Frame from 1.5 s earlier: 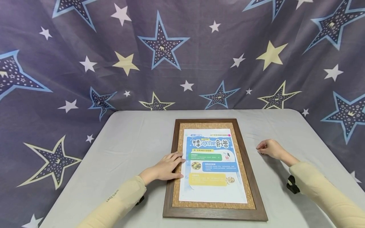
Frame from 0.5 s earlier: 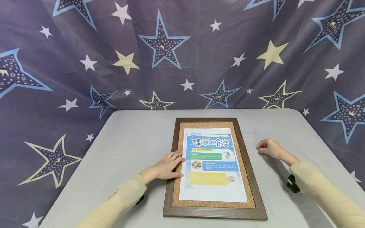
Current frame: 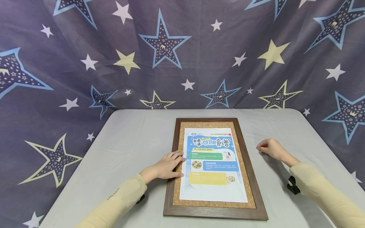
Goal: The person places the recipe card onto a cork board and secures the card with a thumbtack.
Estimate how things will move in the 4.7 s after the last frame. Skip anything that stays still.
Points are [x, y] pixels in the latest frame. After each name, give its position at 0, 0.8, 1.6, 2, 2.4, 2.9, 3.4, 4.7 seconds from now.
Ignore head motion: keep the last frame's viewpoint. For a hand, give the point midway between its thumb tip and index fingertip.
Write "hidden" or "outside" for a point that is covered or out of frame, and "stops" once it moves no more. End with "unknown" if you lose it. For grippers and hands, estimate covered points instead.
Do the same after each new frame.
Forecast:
orange thumbtack: hidden [250, 150] [236, 156] [227, 162] [219, 168] [208, 176] [201, 183] [187, 193]
right hand: [253, 148] [246, 148] [232, 156] [223, 161] [215, 167] [205, 173] [197, 181] [184, 190]

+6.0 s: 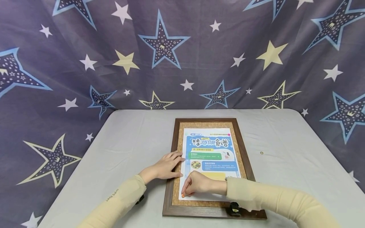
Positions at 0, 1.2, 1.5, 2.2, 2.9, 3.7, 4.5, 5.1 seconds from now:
right hand: [180, 193] [182, 192] [181, 192] [190, 184] [201, 170] [223, 159] [243, 153] [252, 153]

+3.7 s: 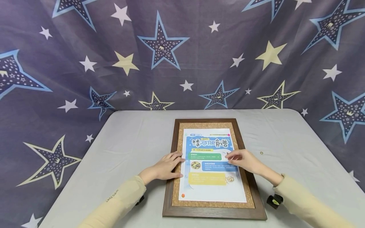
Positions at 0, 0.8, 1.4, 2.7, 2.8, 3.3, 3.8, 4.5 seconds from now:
right hand: [223, 159] [243, 153] [252, 153] [256, 153] [256, 153] [256, 154] [256, 154] [252, 154]

